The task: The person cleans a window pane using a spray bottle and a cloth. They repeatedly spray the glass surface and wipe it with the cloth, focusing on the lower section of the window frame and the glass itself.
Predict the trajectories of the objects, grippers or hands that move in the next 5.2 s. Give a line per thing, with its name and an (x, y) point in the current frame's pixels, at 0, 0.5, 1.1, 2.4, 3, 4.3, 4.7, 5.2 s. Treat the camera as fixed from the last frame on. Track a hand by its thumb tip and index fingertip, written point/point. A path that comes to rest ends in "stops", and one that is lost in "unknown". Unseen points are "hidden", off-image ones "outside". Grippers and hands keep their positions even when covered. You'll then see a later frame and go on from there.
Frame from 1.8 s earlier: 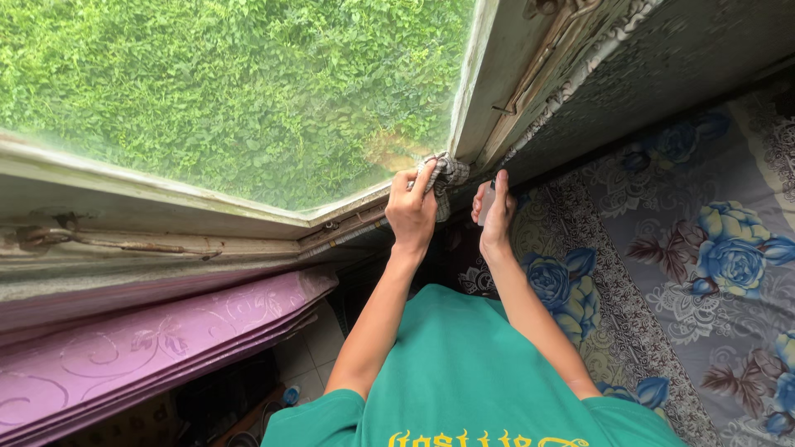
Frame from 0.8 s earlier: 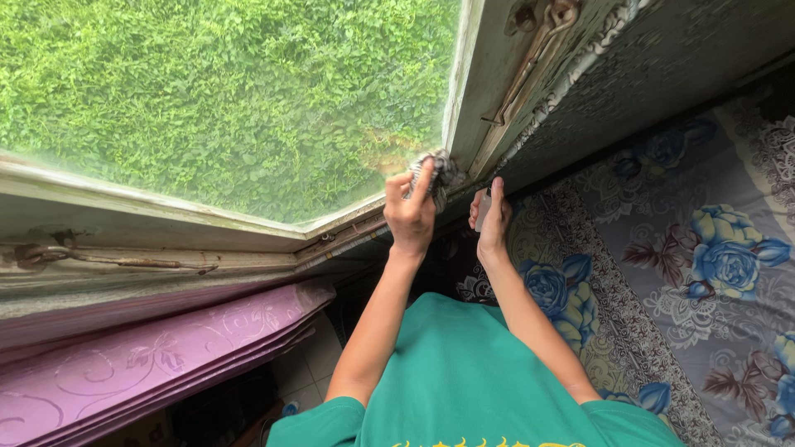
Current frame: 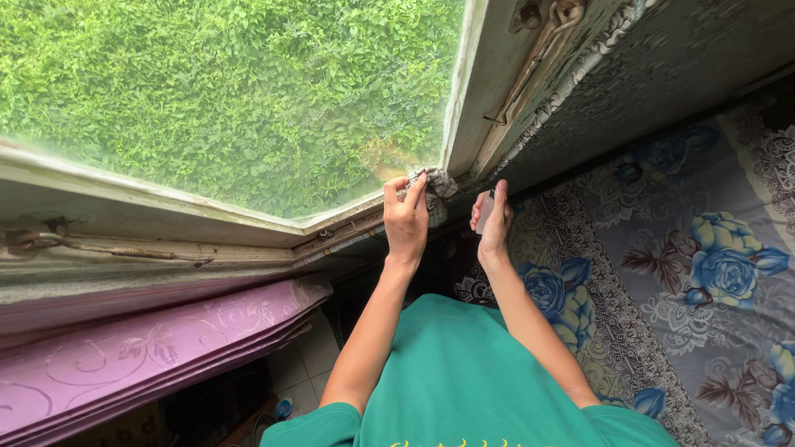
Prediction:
grey striped cloth: (432, 186) (433, 169) (434, 173) (432, 177) (432, 174) (437, 169) stops
left hand: (424, 186)/(423, 170) (428, 174)/(435, 156) (424, 173)/(424, 159) (428, 181)/(434, 163) (420, 183)/(429, 164) (432, 176)/(441, 155) stops
right hand: (505, 184)/(481, 209) (507, 187)/(483, 210) (498, 186)/(475, 210) (485, 191)/(466, 216) (488, 187)/(468, 213) (494, 187)/(473, 214) stops

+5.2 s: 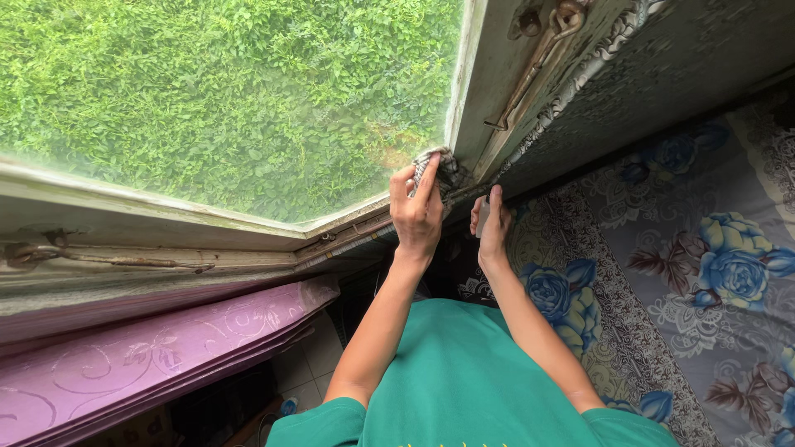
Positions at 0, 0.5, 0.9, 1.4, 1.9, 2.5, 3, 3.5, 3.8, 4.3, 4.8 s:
grey striped cloth: (437, 168) (438, 173) (430, 177) (418, 182) (421, 179) (423, 182) (399, 213) (366, 216) (399, 204) (408, 192) (409, 200)
small translucent spray bottle: (482, 217) (481, 215) (480, 216) (479, 217) (484, 218) (483, 214) (468, 216) (444, 210) (456, 218) (462, 218) (471, 217)
left hand: (429, 179)/(435, 157) (445, 179)/(439, 163) (431, 180)/(429, 165) (431, 179)/(429, 163) (414, 180)/(404, 172) (413, 180)/(401, 179) (383, 206)/(371, 208) (353, 208)/(338, 214) (393, 199)/(380, 201) (402, 185)/(388, 190) (398, 192)/(385, 195)
right hand: (500, 188)/(477, 214) (496, 187)/(475, 210) (496, 189)/(473, 211) (495, 191)/(474, 211) (500, 190)/(481, 213) (500, 187)/(479, 210) (477, 188)/(465, 212) (448, 183)/(441, 210) (465, 191)/(452, 217) (472, 191)/(458, 215) (483, 192)/(467, 215)

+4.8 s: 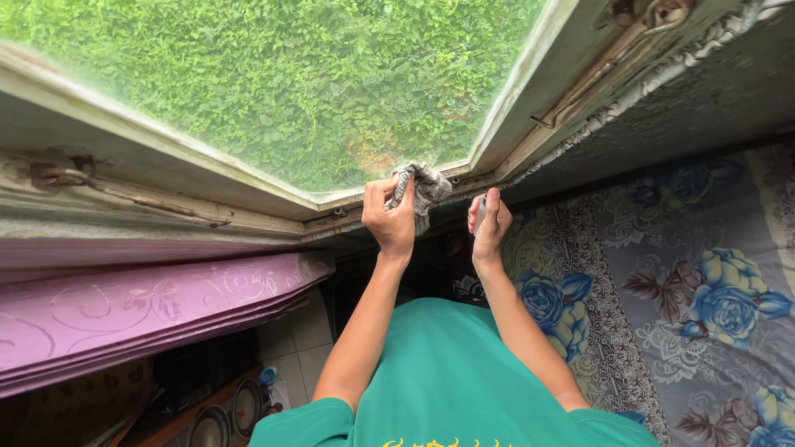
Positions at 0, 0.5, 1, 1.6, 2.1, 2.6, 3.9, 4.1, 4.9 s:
grey striped cloth: (422, 189) (433, 185) (406, 194) (389, 200) (363, 196) (333, 201) (314, 206) (322, 211) (322, 211)
small translucent spray bottle: (481, 215) (485, 214) (476, 211) (457, 212) (426, 217) (392, 220) (381, 221) stops
left hand: (412, 179)/(399, 180) (424, 180)/(414, 179) (395, 186)/(383, 188) (373, 191)/(359, 192) (352, 189)/(337, 190) (325, 193)/(309, 194) (304, 200)/(287, 203) (311, 204)/(297, 206) (311, 203)/(297, 207)
right hand: (497, 190)/(476, 212) (504, 190)/(482, 211) (491, 186)/(471, 208) (470, 187)/(454, 210) (435, 191)/(422, 215) (399, 195)/(391, 219) (387, 196)/(380, 219) stops

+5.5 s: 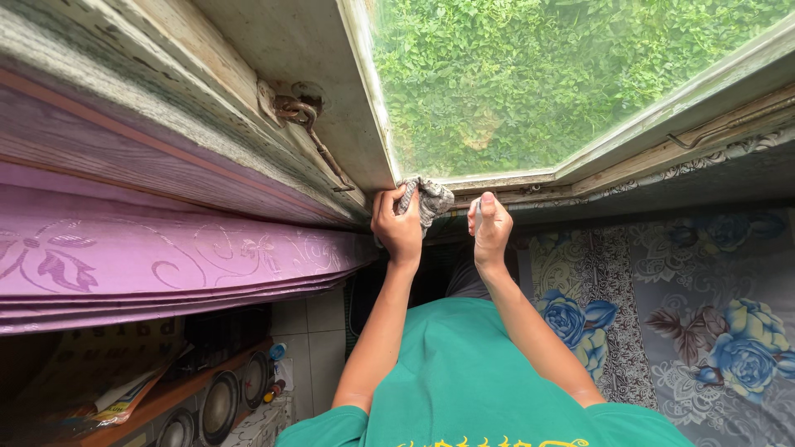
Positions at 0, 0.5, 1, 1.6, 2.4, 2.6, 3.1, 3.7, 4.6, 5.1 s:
grey striped cloth: (427, 199) (430, 196) (439, 183) (438, 180) (443, 180) (439, 186) (431, 191) (436, 192) (457, 189) (459, 190)
small translucent spray bottle: (477, 217) (471, 203) (485, 213) (486, 220) (490, 225) (491, 228) (497, 229) (503, 227) (520, 232) (529, 231)
left hand: (415, 188)/(403, 191) (421, 185)/(408, 187) (424, 174)/(411, 174) (430, 176)/(419, 164) (425, 176)/(426, 161) (425, 179)/(422, 163) (415, 178)/(408, 167) (416, 179)/(408, 166) (443, 179)/(438, 166) (442, 177)/(436, 168)
right hand: (489, 194)/(472, 215) (471, 185)/(465, 208) (499, 191)/(479, 211) (506, 196)/(479, 216) (510, 202)/(483, 222) (513, 205)/(485, 224) (522, 206)/(493, 223) (525, 203)/(497, 223) (546, 210)/(516, 226) (556, 210)/(523, 226)

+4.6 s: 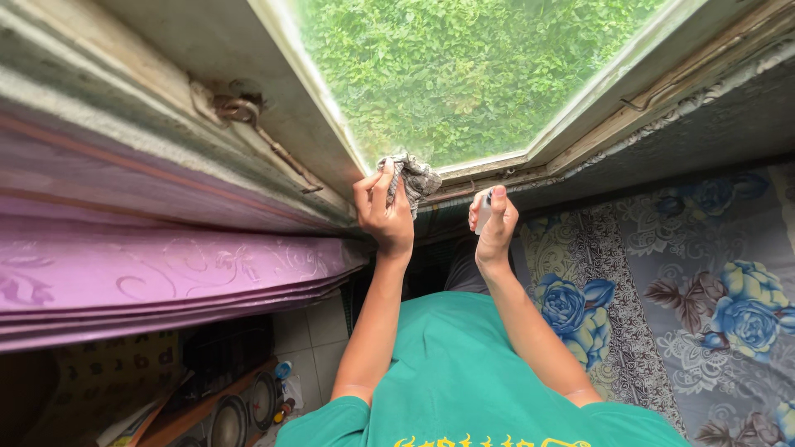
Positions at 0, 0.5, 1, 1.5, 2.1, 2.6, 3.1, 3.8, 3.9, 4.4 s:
grey striped cloth: (414, 180) (416, 181) (459, 168) (452, 164) (480, 148) (484, 148) (471, 161) (487, 162) (488, 160) (518, 166)
small translucent spray bottle: (483, 212) (491, 210) (499, 207) (503, 206) (511, 205) (521, 202) (532, 204) (538, 203) (541, 201) (567, 201)
left hand: (400, 173)/(390, 161) (398, 171)/(389, 163) (449, 165)/(449, 148) (439, 159)/(436, 143) (468, 147)/(471, 126) (476, 147)/(487, 122) (472, 155)/(486, 130) (490, 158)/(489, 139) (493, 157)/(495, 136) (522, 158)/(529, 139)
right hand: (502, 187)/(480, 208) (512, 186)/(486, 207) (522, 184)/(495, 204) (527, 180)/(501, 201) (535, 181)/(507, 199) (549, 180)/(517, 197) (561, 181)/(528, 197) (566, 177)/(534, 195) (571, 176)/(538, 194) (597, 176)/(563, 195)

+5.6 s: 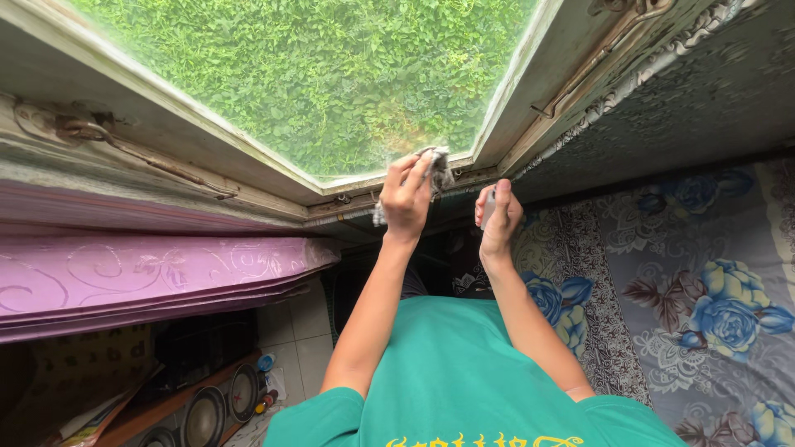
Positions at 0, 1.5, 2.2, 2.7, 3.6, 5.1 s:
grey striped cloth: (429, 171) (424, 172) (447, 172) (466, 155) (461, 153) (473, 155)
small translucent spray bottle: (488, 210) (498, 214) (517, 216) (518, 213) (508, 222) (523, 220)
left hand: (427, 167)/(427, 153) (437, 165)/(441, 151) (460, 164)/(473, 147) (470, 148)/(478, 128) (465, 145)/(469, 128) (491, 153)/(510, 119)
right hand: (506, 182)/(484, 204) (515, 187)/(491, 211) (538, 190)/(510, 212) (539, 188)/(512, 209) (527, 197)/(502, 217) (551, 196)/(517, 213)

